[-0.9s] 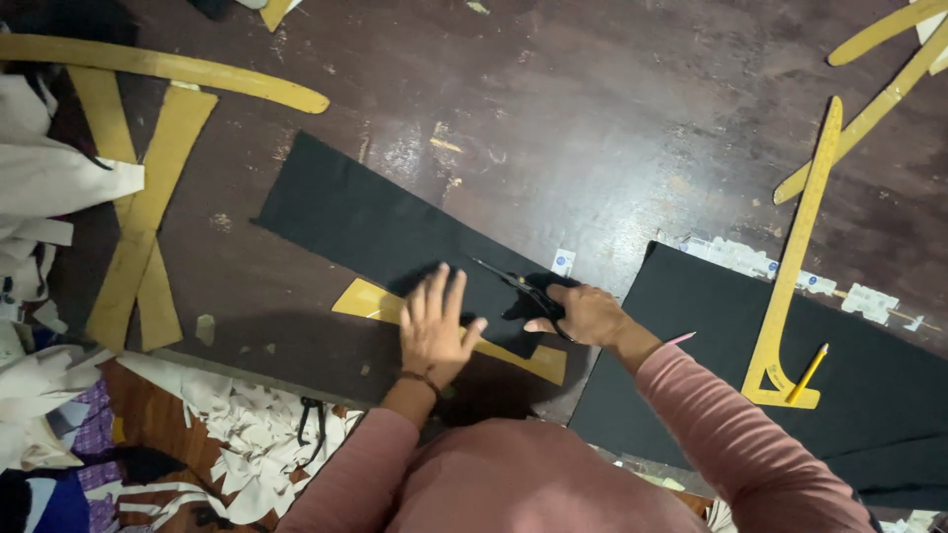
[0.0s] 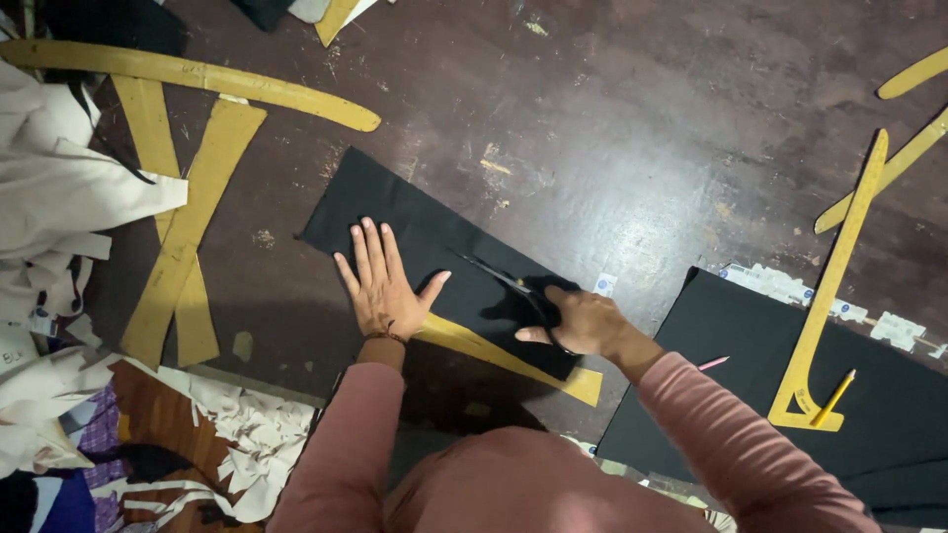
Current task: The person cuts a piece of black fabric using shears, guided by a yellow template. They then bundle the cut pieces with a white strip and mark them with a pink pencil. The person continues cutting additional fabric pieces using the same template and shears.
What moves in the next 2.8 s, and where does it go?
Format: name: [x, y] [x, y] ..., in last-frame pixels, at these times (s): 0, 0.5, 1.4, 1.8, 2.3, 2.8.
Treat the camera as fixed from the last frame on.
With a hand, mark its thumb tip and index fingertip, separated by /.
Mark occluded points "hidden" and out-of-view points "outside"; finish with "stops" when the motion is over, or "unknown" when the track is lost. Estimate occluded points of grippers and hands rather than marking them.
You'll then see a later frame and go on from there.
black-handled fabric shears: [520, 289] [499, 275] [462, 251] [448, 242] [407, 219] [391, 204]
right hand: [524, 334]/[551, 316] [498, 317]/[530, 297] [490, 287]/[496, 271] [483, 281]/[480, 262] [440, 257]/[435, 233] [426, 239]/[431, 230]

